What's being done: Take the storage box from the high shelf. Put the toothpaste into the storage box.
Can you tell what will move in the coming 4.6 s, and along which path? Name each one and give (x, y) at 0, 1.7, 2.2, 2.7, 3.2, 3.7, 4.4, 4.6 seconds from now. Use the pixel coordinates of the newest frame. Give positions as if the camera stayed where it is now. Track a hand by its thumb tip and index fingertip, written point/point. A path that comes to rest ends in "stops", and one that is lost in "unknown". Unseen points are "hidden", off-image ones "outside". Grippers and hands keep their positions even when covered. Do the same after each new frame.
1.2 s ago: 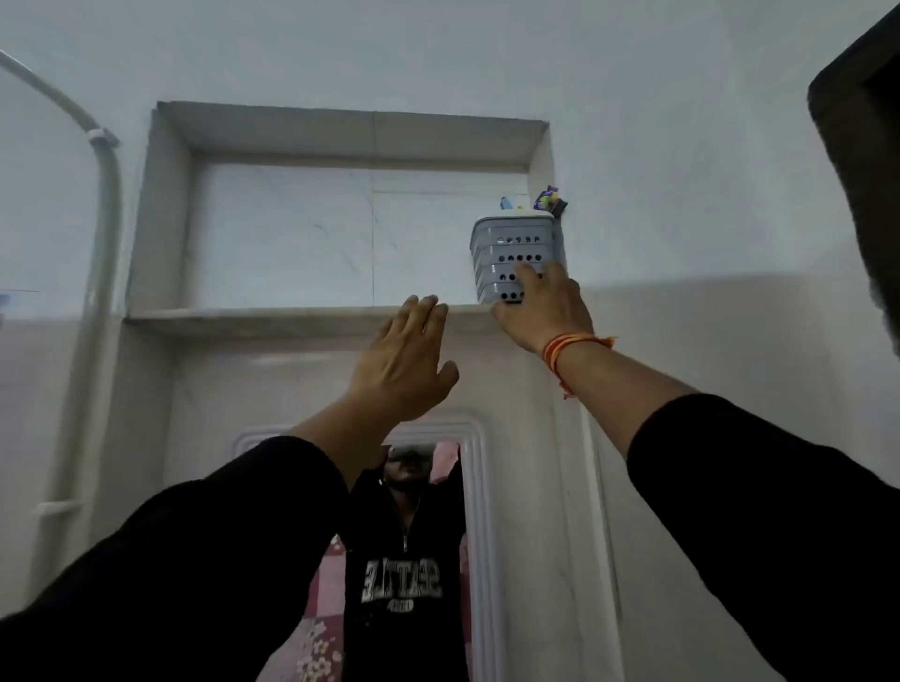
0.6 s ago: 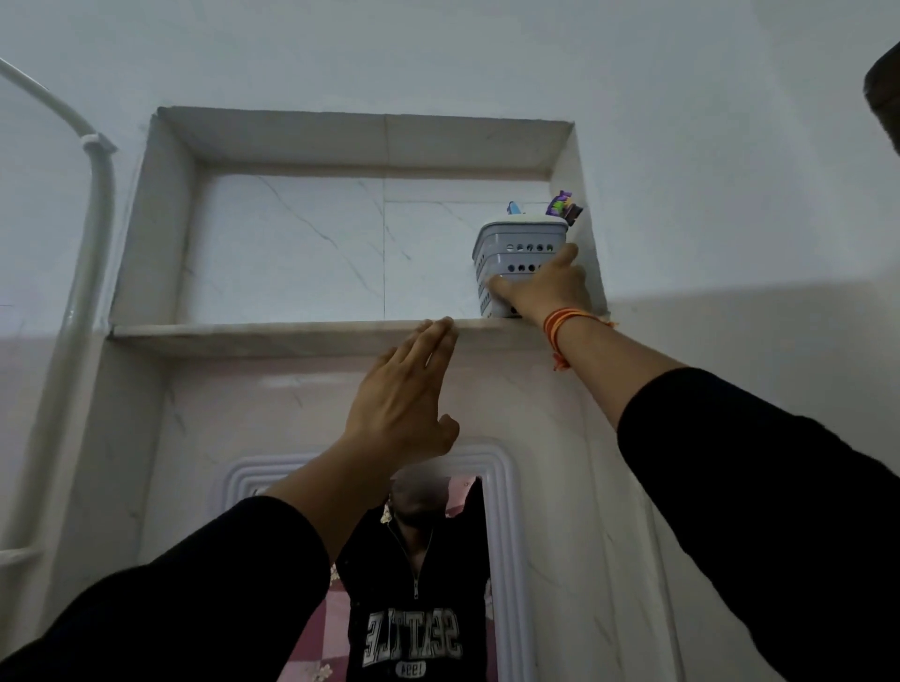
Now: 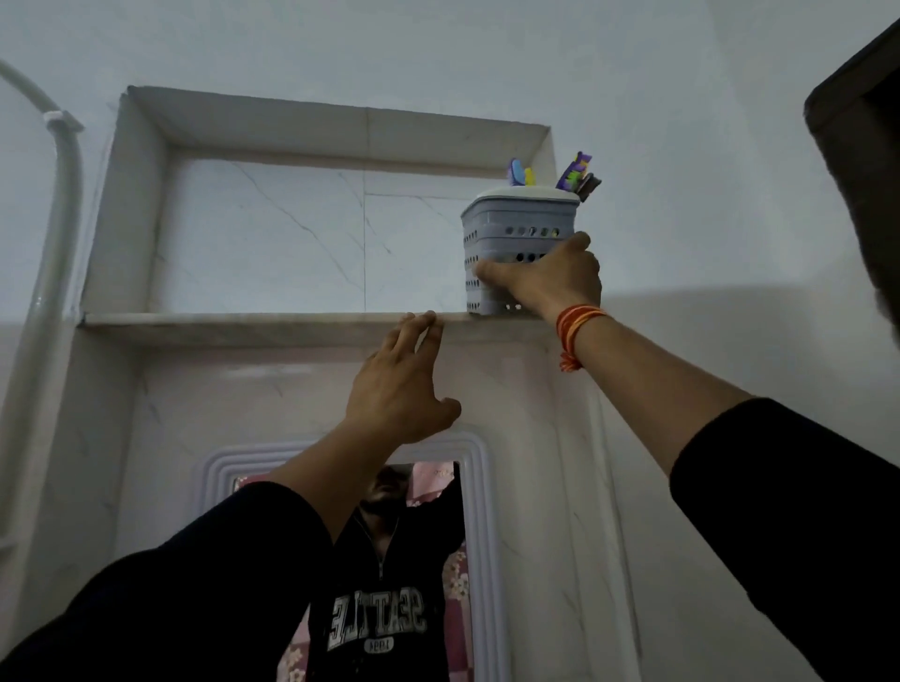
grey four-compartment storage box: (519, 250) outside outside outside outside outside outside outside
left hand: (460, 395)/(437, 311) outside outside outside outside outside outside outside
right hand: (479, 264)/(557, 244) outside outside outside outside outside outside outside

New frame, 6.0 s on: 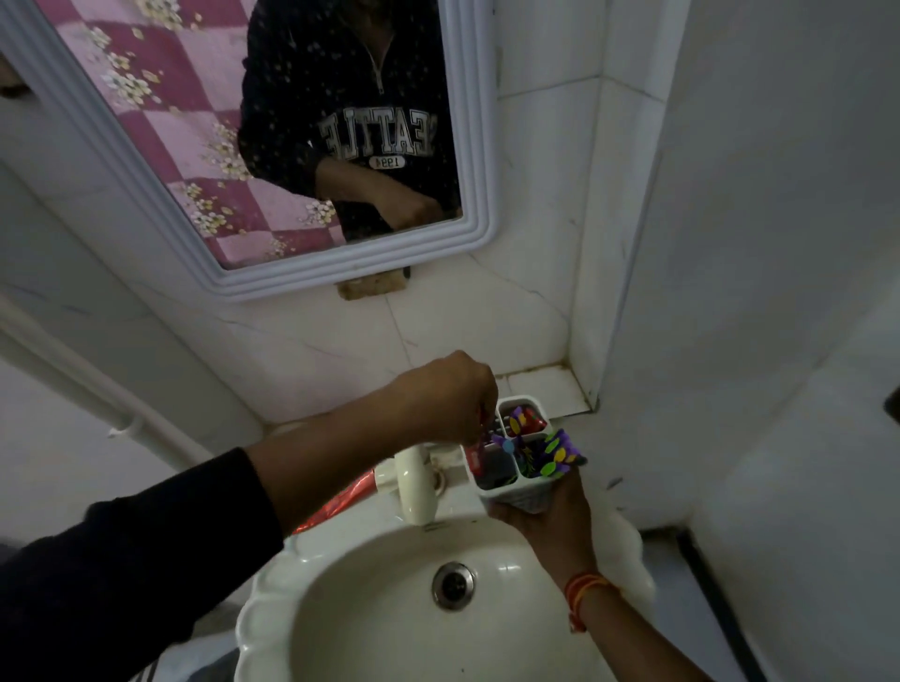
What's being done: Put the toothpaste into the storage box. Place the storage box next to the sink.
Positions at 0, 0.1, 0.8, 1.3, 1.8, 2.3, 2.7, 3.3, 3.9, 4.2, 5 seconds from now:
small red toothpaste tube: (475, 453) (485, 460) (498, 470) (498, 470) (498, 470) (498, 470) (498, 470) hidden hidden hidden hidden
red and purple toothpaste tube with white cap: hidden (337, 424) (332, 423) (341, 422) (442, 415) (454, 446) (478, 448) (489, 447) stops
large flattened red toothpaste tube: (339, 501) (339, 501) (339, 501) (339, 501) (339, 501) (339, 501) (339, 501) (339, 501) (342, 499) (346, 492) (460, 413)
left hand: (475, 431)/(487, 418) (482, 443)/(488, 431) (360, 431)/(359, 413) (378, 435)/(374, 404) (461, 429)/(483, 396) (485, 457)/(479, 410) (502, 448)/(490, 402) (477, 410)/(457, 413) (363, 489)/(360, 470) (366, 496)/(353, 466) (475, 412)/(474, 381)
right hand: (485, 511)/(535, 449) (484, 511)/(534, 449) (491, 522)/(520, 463) (500, 523)/(519, 463) (494, 522)/(521, 459) (492, 516)/(526, 450) (495, 514)/(530, 452) (497, 515)/(527, 456) (498, 518)/(526, 458) (482, 522)/(521, 456) (491, 519)/(525, 457)

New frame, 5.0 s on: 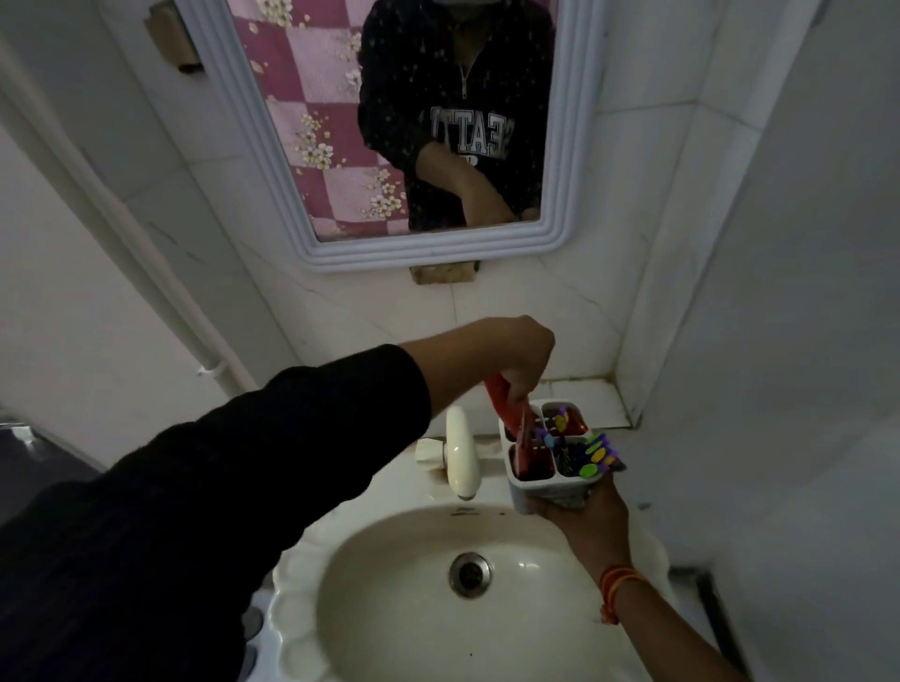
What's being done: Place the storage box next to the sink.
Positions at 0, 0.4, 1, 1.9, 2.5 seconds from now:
grey four-compartment storage box: (551, 451) (550, 451) (549, 448) (551, 453) (568, 437)
large flattened red toothpaste tube: (506, 405) (521, 421) stops
slim red toothpaste tube: hidden hidden (379, 408) (512, 419) (534, 408)
left hand: (525, 403)/(526, 376) (493, 368)/(484, 374) (395, 408)/(389, 397) (520, 406)/(528, 397) (526, 399)/(533, 400)
right hand: (524, 510)/(563, 457) (519, 512)/(560, 459) (523, 510)/(554, 460) (540, 486)/(553, 467) (541, 495)/(569, 460)

